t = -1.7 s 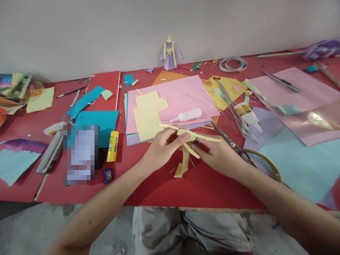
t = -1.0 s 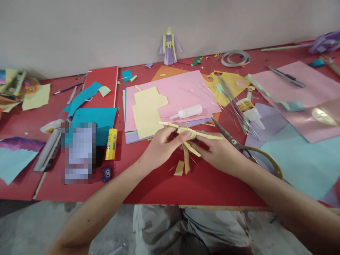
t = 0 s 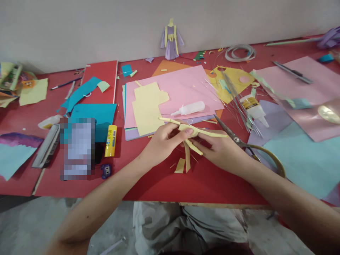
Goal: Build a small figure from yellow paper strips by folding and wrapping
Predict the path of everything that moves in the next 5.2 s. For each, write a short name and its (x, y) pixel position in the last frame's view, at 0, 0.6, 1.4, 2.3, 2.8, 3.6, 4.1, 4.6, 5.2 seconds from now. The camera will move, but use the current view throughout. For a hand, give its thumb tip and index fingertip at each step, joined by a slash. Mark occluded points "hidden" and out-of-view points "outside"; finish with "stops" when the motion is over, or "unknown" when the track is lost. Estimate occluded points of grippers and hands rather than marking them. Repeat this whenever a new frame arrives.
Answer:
right hand: (191, 140)/(182, 138) (191, 140)/(180, 137) (191, 140)/(179, 135) (191, 140)/(179, 135) (191, 140)/(181, 138) (191, 140)/(184, 142) (191, 140)/(191, 148) (192, 139)/(192, 149) (192, 143)/(193, 151)

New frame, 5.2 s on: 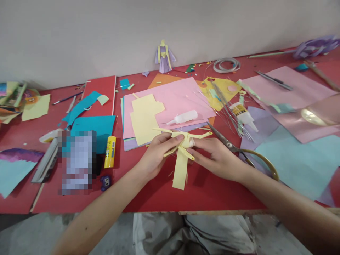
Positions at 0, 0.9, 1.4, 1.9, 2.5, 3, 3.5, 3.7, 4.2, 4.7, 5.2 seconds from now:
yellow paper figure with wrapping strip: (185, 140) (185, 140) (184, 139) (185, 138) (194, 150) (194, 149) (187, 139) (185, 139) stops
left hand: (184, 135)/(183, 141) (183, 135)/(182, 140) (183, 134)/(181, 135) (184, 137)/(182, 139) (193, 157)/(194, 153) (192, 154)/(192, 152) (186, 139)/(183, 142) (186, 140)/(183, 144) (183, 137)/(180, 137) (180, 134)/(181, 134) (182, 135)/(180, 138)
right hand: (187, 151)/(188, 159) (186, 151)/(186, 158) (186, 149)/(185, 154) (189, 146)/(183, 148) (196, 147)/(189, 147) (194, 148)/(189, 148) (194, 139)/(191, 138) (192, 143)/(190, 148) (187, 147)/(185, 151) (188, 147)/(187, 150) (189, 146)/(188, 151)

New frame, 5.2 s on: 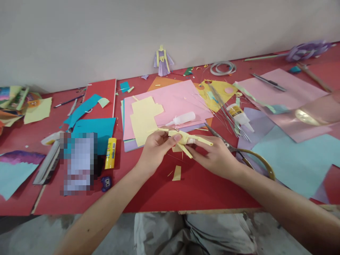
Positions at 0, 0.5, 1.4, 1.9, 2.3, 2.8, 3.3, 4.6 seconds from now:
left hand: (180, 136)/(178, 138) (183, 137)/(181, 139) (182, 137)/(180, 140) (185, 138)/(182, 143) (185, 139)/(180, 144) (186, 139)/(182, 145) stops
right hand: (187, 146)/(187, 151) (186, 147)/(185, 151) (185, 149)/(183, 151) (185, 151)/(181, 152) stops

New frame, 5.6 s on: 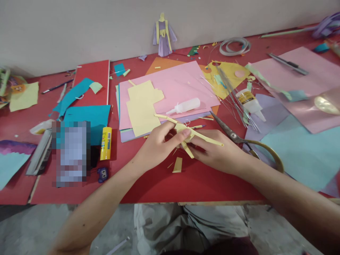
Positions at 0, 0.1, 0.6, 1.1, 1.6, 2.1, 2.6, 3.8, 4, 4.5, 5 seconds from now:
left hand: (190, 130)/(182, 138) (190, 130)/(182, 138) (190, 130)/(182, 138) (190, 131)/(182, 137) (189, 128)/(182, 133) (185, 124)/(171, 133) (188, 126)/(170, 137) (190, 129)/(180, 138) (190, 129)/(180, 137) (194, 134)/(188, 139) (190, 128)/(186, 133)
right hand: (187, 144)/(185, 146) (187, 143)/(186, 147) (187, 144)/(186, 147) (188, 143)/(186, 148) (188, 142)/(189, 149) (190, 142)/(196, 152) (187, 141)/(194, 150) (186, 141)/(193, 149) (186, 141)/(193, 150) (185, 143)/(196, 153) (188, 139)/(199, 150)

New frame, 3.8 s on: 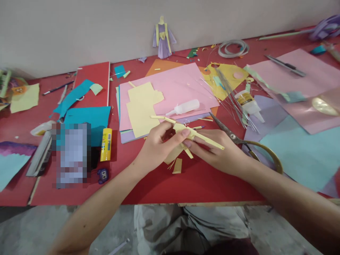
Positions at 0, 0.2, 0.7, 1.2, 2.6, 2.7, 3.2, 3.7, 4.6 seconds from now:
yellow paper figure with wrapping strip: (186, 132) (186, 132) (188, 135) (187, 134) (188, 131) (188, 130) (186, 128) (184, 126) (187, 129)
left hand: (189, 131)/(179, 139) (189, 131)/(180, 138) (193, 135)/(188, 140) (190, 130)/(185, 134) (187, 132)/(185, 135) (187, 134)/(184, 134) (185, 130)/(183, 129) (182, 126)/(181, 130) (185, 126)/(182, 129)
right hand: (185, 142)/(193, 150) (186, 142)/(192, 151) (185, 144)/(196, 154) (187, 140)/(199, 151) (185, 140)/(188, 147) (186, 142)/(187, 147) (187, 140)/(191, 144) (184, 141)/(186, 142) (197, 147)/(198, 149)

